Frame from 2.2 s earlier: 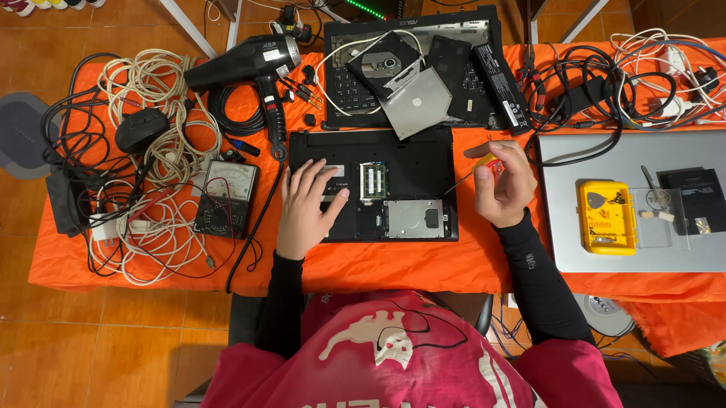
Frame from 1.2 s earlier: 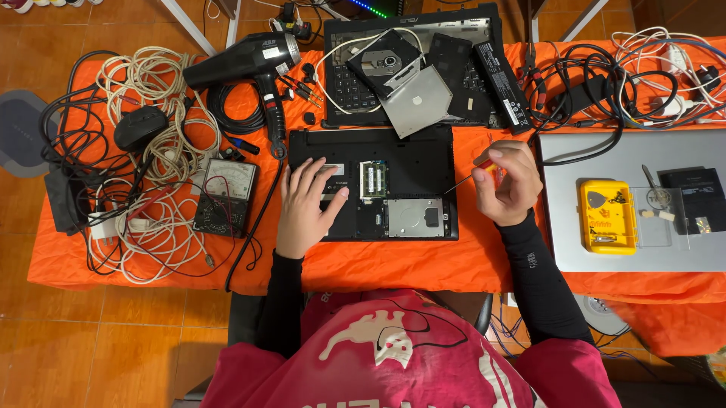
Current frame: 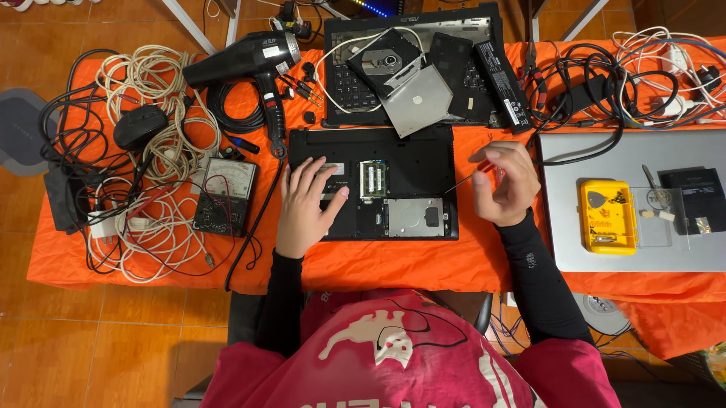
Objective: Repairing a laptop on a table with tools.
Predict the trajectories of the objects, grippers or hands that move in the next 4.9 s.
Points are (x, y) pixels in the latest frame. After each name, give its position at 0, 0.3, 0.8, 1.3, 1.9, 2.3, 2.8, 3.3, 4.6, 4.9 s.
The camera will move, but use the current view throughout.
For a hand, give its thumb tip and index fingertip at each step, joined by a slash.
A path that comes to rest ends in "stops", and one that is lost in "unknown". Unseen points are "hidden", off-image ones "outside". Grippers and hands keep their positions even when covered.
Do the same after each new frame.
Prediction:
right hand: (480, 165)/(491, 151) (482, 163)/(491, 151) (479, 165)/(492, 146) (480, 166)/(489, 150) (480, 165)/(489, 149) (477, 163)/(489, 145) (461, 185)/(472, 174) (487, 169)/(508, 153) (483, 181)/(496, 165) (483, 179)/(499, 167)

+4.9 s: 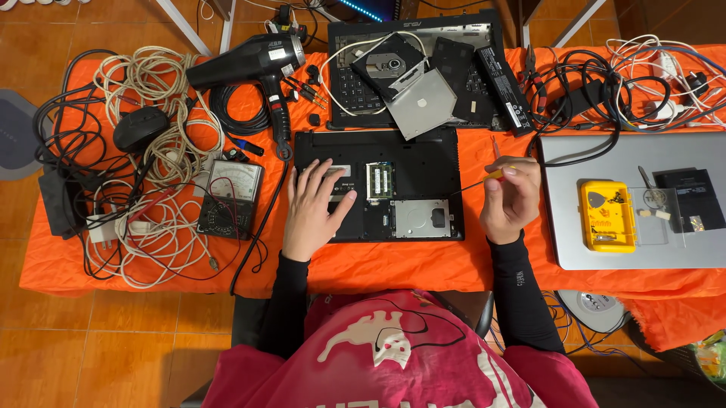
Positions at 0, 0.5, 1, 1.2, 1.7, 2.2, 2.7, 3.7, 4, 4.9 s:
yellow and red screwdriver: (483, 180) (483, 180) (480, 183) (476, 185) (477, 186) (477, 186) (476, 190) (473, 176) (472, 183) (466, 183)
left hand: (353, 196)/(342, 173) (353, 196)/(341, 174) (353, 197)/(342, 174) (352, 197)/(341, 174) (352, 197)/(341, 175) (352, 198)/(341, 176) (351, 201)/(340, 178) (350, 208)/(339, 187) stops
right hand: (487, 178)/(505, 166) (487, 181)/(503, 161) (478, 181)/(496, 167) (473, 182)/(491, 173) (474, 183)/(491, 174) (475, 183)/(492, 177) (482, 189)/(501, 176) (478, 172)/(480, 161) (466, 189)/(481, 171) (460, 187)/(468, 166)

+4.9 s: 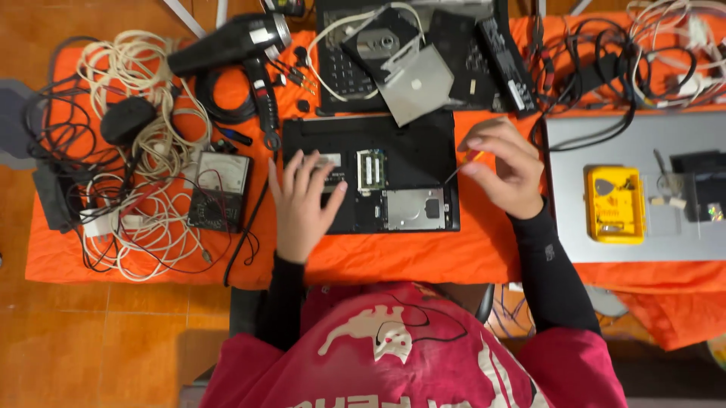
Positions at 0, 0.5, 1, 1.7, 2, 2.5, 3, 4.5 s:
yellow and red screwdriver: (465, 163) (469, 168) (460, 168) (479, 147) (488, 147) hidden hidden outside
left hand: (346, 189)/(332, 171) (454, 291)/(454, 229) (441, 294)/(452, 236) (444, 286)/(455, 235) (441, 264)/(453, 241) (448, 274)/(460, 237) (445, 263)/(452, 246) (444, 257)/(462, 245)
right hand: (459, 168)/(468, 145) (467, 164)/(474, 143) (462, 168)/(463, 146) (490, 145)/(501, 123) (549, 123)/(559, 135) unknown

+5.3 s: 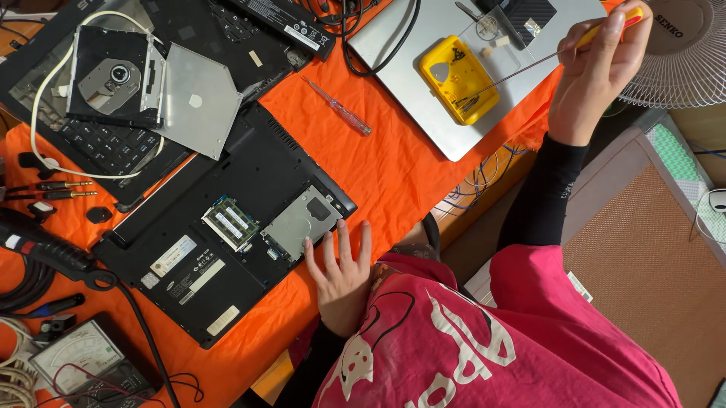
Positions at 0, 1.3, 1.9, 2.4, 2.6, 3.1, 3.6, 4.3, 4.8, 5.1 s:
yellow and red screwdriver: (560, 52) (468, 86) (426, 119) (420, 130) (420, 130) (418, 132) (415, 133) (394, 160) (367, 175) (373, 162)
left hand: (352, 239)/(359, 220) (361, 235)/(356, 205) (366, 235)/(358, 200) (366, 235)/(358, 199) (368, 236)/(359, 199) (368, 234)/(359, 199) (367, 233)/(358, 198) (368, 231)/(358, 197) (373, 233)/(361, 199) (367, 224)/(357, 193)
right hand: (618, 17)/(606, 25) (539, 78)/(520, 81) (472, 91)/(464, 83) (457, 100)/(451, 101) (455, 102)/(449, 103) (451, 104)/(448, 104) (450, 106)/(447, 104) (408, 157)/(415, 138) (382, 170)/(368, 154) (374, 155)/(382, 136)

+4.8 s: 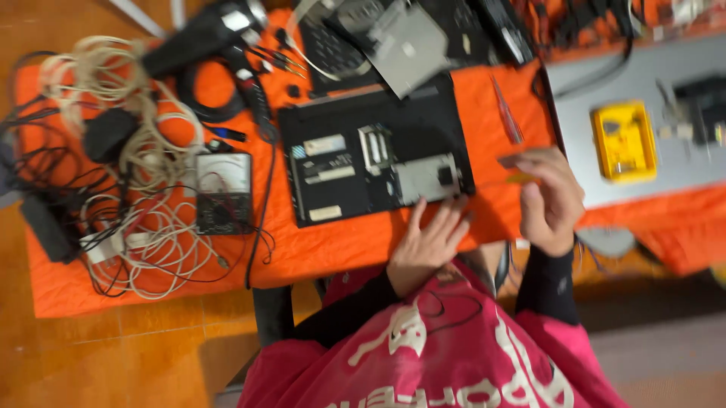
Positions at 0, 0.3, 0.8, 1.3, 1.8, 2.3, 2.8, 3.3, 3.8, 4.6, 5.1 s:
yellow and red screwdriver: (508, 179) (517, 174) (519, 175) (519, 173) (520, 175) (523, 175) (522, 175) (524, 175) (524, 173) (526, 167) (524, 166)
left hand: (457, 248)/(465, 213) (456, 238)/(465, 207) (467, 245)/(466, 205) (464, 240)/(468, 203) (467, 235)/(469, 200) (465, 235)/(471, 198) (464, 234)/(470, 197) (462, 235)/(471, 197) (442, 152)/(445, 103) (424, 125)/(429, 93) (423, 126)/(429, 95)
right hand: (524, 180)/(520, 163) (521, 169)/(540, 155) (528, 169)/(545, 160) (530, 169)/(543, 156) (526, 169)/(547, 161) (528, 176)/(546, 167) (522, 174)/(544, 166) (531, 174)/(546, 163) (532, 170)/(544, 162) (550, 164)/(560, 145) (538, 163)/(550, 148)

